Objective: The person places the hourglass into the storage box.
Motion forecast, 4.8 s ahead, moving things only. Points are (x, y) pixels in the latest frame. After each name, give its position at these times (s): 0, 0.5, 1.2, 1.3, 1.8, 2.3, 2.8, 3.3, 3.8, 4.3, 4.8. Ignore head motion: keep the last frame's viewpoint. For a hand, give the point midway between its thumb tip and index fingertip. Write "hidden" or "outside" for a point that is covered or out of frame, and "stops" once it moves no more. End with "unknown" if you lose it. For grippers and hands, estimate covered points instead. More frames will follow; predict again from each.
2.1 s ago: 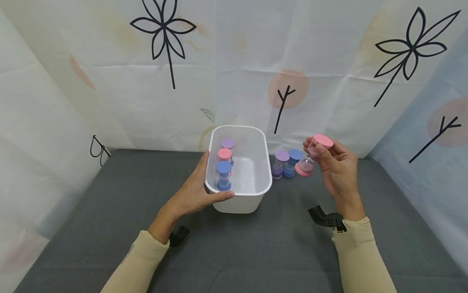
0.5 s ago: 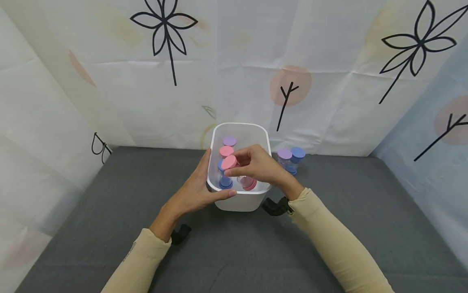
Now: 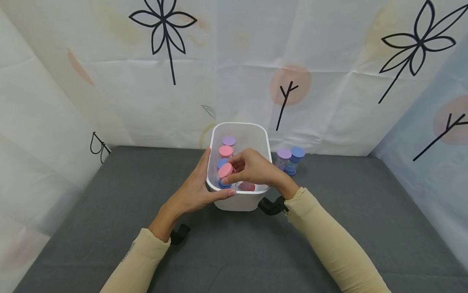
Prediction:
pink hourglass: (235, 178) (233, 181) (230, 181) (229, 181) (226, 183) stops
right hand: (221, 178) (223, 185) (223, 185) (223, 185) (222, 185) (221, 185) (223, 175) (233, 160) (269, 157) (303, 146) (300, 151)

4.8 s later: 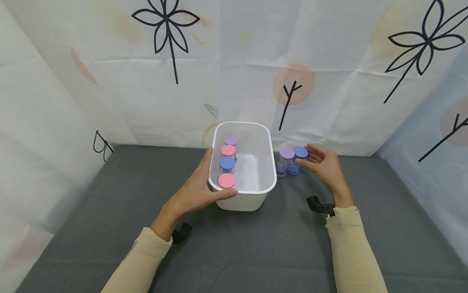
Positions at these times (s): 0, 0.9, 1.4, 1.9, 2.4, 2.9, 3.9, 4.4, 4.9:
blue hourglass: (297, 161) (303, 160) (318, 144) (314, 146) (292, 153) (268, 142) (254, 146) (249, 150) (245, 152)
right hand: (303, 152) (304, 150) (323, 132) (315, 132) (287, 143) (259, 132) (246, 139) (243, 144) (241, 148)

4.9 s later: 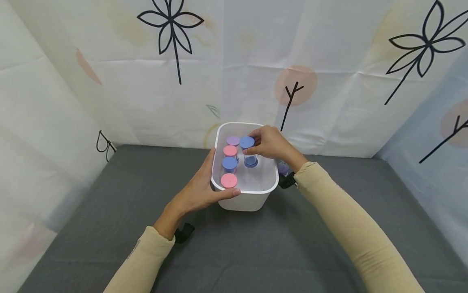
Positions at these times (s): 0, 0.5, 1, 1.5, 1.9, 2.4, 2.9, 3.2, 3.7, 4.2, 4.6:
right hand: (244, 149) (245, 153) (245, 156) (244, 153) (244, 146) (268, 140) (286, 151) (293, 149) (290, 153) (284, 157) (285, 156)

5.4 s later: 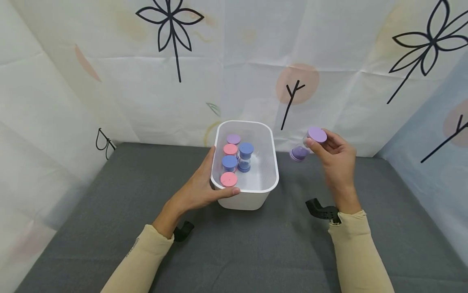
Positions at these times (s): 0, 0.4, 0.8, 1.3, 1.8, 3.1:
purple hourglass: (308, 144) (312, 146) (300, 154) (279, 153) (252, 166) (247, 176)
right hand: (312, 136) (314, 133) (299, 140) (275, 143) (243, 160) (246, 179)

